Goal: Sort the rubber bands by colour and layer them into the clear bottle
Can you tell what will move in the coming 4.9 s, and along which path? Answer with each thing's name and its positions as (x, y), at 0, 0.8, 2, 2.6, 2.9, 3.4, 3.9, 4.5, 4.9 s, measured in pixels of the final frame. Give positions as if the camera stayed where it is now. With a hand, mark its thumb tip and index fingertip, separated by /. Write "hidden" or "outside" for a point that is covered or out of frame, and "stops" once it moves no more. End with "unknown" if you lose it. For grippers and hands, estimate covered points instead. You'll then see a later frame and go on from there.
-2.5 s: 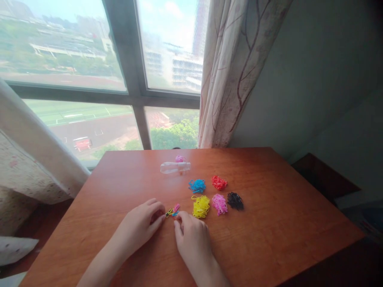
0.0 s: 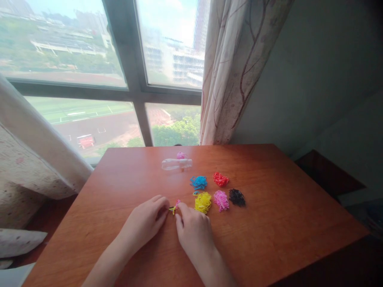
black rubber band: hidden hidden (175, 215) (180, 212) (178, 214) (180, 213) (184, 210) stops
right hand: (181, 216)/(177, 210) (181, 215)/(179, 214) (184, 216)/(181, 214) (185, 216)/(183, 216) (182, 216)/(178, 216) (186, 218)/(182, 217) (189, 216)/(186, 219) stops

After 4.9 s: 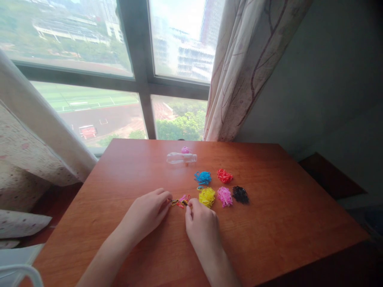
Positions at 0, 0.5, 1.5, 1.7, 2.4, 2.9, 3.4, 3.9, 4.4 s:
black rubber band: (185, 203) (242, 195) (246, 196) (245, 196) hidden hidden hidden hidden hidden
red rubber band: (180, 206) (180, 206) (180, 206) (180, 206) (180, 206) (180, 204) (203, 186) (222, 170) hidden
left hand: (168, 202)/(168, 208) (168, 201)/(170, 206) (169, 200)/(170, 204) (169, 201)/(170, 204) (173, 204)/(178, 205) (174, 203)/(177, 208) (204, 187)/(206, 190) (222, 173)/(223, 172) (176, 191)/(177, 191)
right hand: (192, 208)/(187, 210) (245, 199)/(242, 201) (252, 198)/(248, 197) (252, 199)/(249, 198) (204, 215)/(200, 220) (196, 224)/(192, 229) (196, 223)/(193, 228) stops

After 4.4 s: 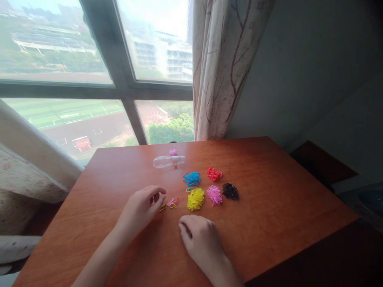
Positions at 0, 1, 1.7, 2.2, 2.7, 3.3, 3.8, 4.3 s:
yellow rubber band: (172, 206) (171, 207) (198, 198) (199, 197) hidden hidden hidden hidden
yellow rubber band: (163, 207) (163, 207) (163, 207) (163, 207) (163, 207) (165, 204) (192, 193) hidden
left hand: (163, 196)/(165, 196) (154, 213)/(155, 217) (155, 213)/(155, 217) (155, 213)/(156, 216) (157, 212)/(158, 215) (161, 207)/(163, 208) (190, 195)/(191, 198) (173, 191)/(174, 195)
right hand: (185, 226)/(181, 230) (178, 210)/(175, 212) (201, 199)/(199, 202) (204, 198)/(201, 199) (183, 218)/(177, 220) (178, 227)/(173, 231) stops

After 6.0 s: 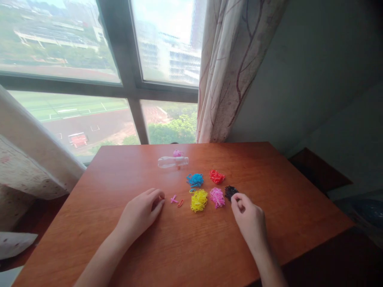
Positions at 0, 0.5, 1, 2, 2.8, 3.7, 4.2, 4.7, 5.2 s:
pink rubber band: (174, 200) (174, 200) (174, 200) (175, 197) (197, 201) (197, 201) (205, 203) (220, 192) hidden
left hand: (162, 201)/(163, 204) (162, 201)/(162, 203) (163, 201)/(163, 203) (171, 200)/(172, 202) (191, 199)/(193, 200) (194, 202)/(194, 204) (198, 201)/(200, 205) (215, 193)/(217, 196) (180, 189)/(180, 191)
right hand: (234, 199)/(232, 202) (241, 200)/(238, 202) (238, 197)/(235, 199) (187, 232)/(184, 238) (186, 236)/(182, 241) stops

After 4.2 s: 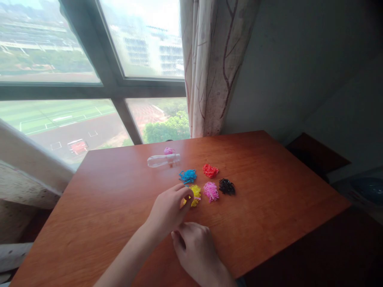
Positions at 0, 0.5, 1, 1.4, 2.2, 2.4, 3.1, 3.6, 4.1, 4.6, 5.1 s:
pink rubber band: (197, 199) (213, 186) hidden hidden hidden hidden hidden hidden hidden hidden hidden
red rubber band: (173, 202) (173, 202) (173, 202) (173, 202) (170, 200) (169, 200) (206, 170) (211, 168) hidden hidden hidden
pink rubber band: (165, 197) (165, 197) (165, 197) (165, 197) (165, 197) (165, 197) (165, 197) (165, 197) (164, 199) (187, 194) (210, 186)
left hand: (190, 198)/(192, 202) (207, 189)/(209, 191) (170, 188)/(171, 190) (160, 200)/(159, 203) (159, 201)/(158, 206) (159, 201)/(159, 205) (160, 202)/(159, 206) (161, 200)/(159, 205) (161, 199)/(159, 206) (183, 197)/(186, 201) (206, 189)/(208, 190)
right hand: (179, 234)/(176, 239) (178, 233)/(177, 240) (179, 235)/(176, 240) (178, 222)/(175, 222) (176, 203)/(175, 206) (176, 201)/(175, 201) (205, 171)/(206, 175) (214, 168)/(213, 170) (189, 212)/(184, 216) (185, 227)/(178, 230) (184, 226)/(180, 231)

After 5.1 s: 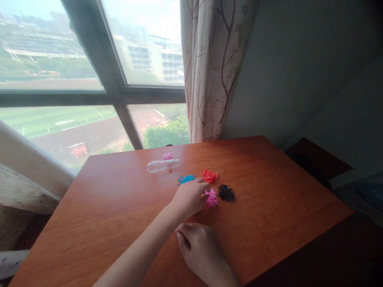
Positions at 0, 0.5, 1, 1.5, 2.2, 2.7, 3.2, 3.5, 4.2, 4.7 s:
blue rubber band: (184, 194) (184, 194) (184, 193) (184, 192) (184, 190) (182, 181) hidden hidden hidden hidden
left hand: (205, 195)/(208, 196) (170, 193)/(172, 195) (180, 196)/(182, 196) (181, 194)/(183, 195) (179, 193)/(184, 193) (178, 183)/(181, 184) (178, 195)/(181, 195) (180, 196)/(182, 198) (179, 201)/(182, 202) (164, 171)/(166, 166)

